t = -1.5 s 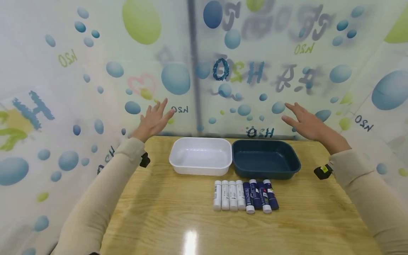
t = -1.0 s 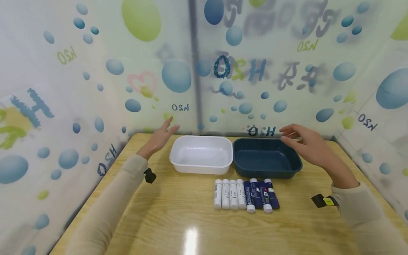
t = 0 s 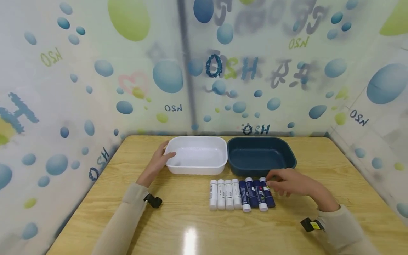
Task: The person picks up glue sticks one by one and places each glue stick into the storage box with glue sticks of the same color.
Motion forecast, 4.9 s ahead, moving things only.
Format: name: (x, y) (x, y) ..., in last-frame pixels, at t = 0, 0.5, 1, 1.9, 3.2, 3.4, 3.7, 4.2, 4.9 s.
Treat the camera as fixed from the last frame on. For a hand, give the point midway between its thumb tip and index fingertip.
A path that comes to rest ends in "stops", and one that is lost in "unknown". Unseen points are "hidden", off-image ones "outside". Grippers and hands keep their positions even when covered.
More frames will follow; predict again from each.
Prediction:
dark blue glue stick with white end: (268, 193) (268, 193) (267, 194) (276, 194) (281, 183) (282, 181) (282, 176) (280, 162) (275, 145)
right hand: (262, 184) (263, 186) (263, 188) (270, 190) (273, 179) (275, 177) (274, 171) (273, 156) (269, 140)

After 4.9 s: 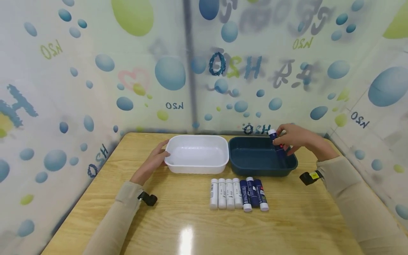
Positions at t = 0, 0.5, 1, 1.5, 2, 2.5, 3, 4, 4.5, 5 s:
dark blue glue stick with white end: (278, 145) (277, 138) (277, 145) (278, 155) (281, 157) stops
right hand: (271, 140) (269, 133) (269, 140) (272, 149) (273, 149) (274, 152) (275, 151) (261, 156) (256, 175) (251, 187)

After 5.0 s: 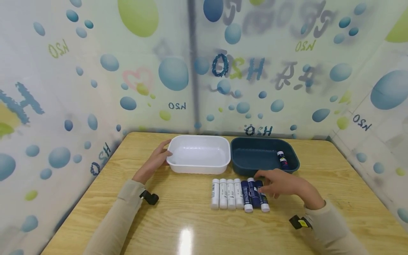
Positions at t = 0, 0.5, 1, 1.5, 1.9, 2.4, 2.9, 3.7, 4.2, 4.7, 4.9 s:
dark blue glue stick with white end: (263, 197) (263, 197) (266, 197) (269, 197) (271, 197) (271, 197) (274, 196) (274, 194) (276, 188) (278, 180) (278, 178)
right hand: (253, 187) (253, 190) (257, 192) (258, 192) (260, 192) (261, 194) (263, 193) (263, 191) (264, 183) (267, 174) (267, 172)

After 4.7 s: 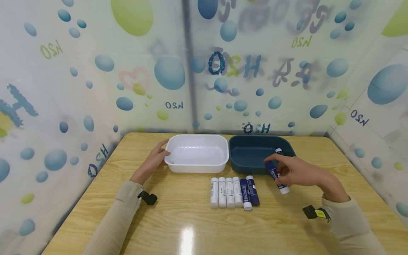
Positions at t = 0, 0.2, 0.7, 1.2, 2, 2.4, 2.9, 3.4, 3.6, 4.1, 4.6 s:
dark blue glue stick with white end: (277, 177) (277, 175) (278, 170) (279, 159) (276, 137) (273, 136) (273, 141) (274, 145) (274, 147) (273, 149) (274, 150)
right hand: (265, 172) (265, 169) (268, 164) (267, 155) (265, 130) (265, 128) (266, 133) (267, 138) (266, 140) (266, 141) (266, 143)

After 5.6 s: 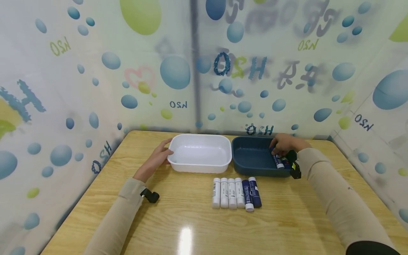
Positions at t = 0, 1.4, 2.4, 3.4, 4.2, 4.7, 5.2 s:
right hand: (268, 151) (271, 151) (269, 147) (253, 173) (249, 185) (248, 186) (249, 189)

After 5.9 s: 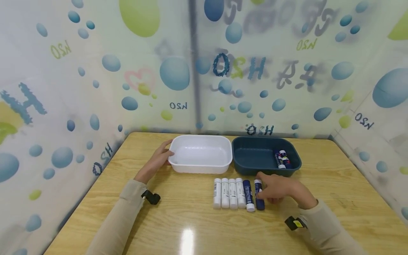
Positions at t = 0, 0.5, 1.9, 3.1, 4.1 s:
dark blue glue stick with white end: (259, 195) (265, 197) (267, 192) (267, 167) (268, 143)
right hand: (253, 191) (256, 193) (256, 190) (258, 162) (260, 138)

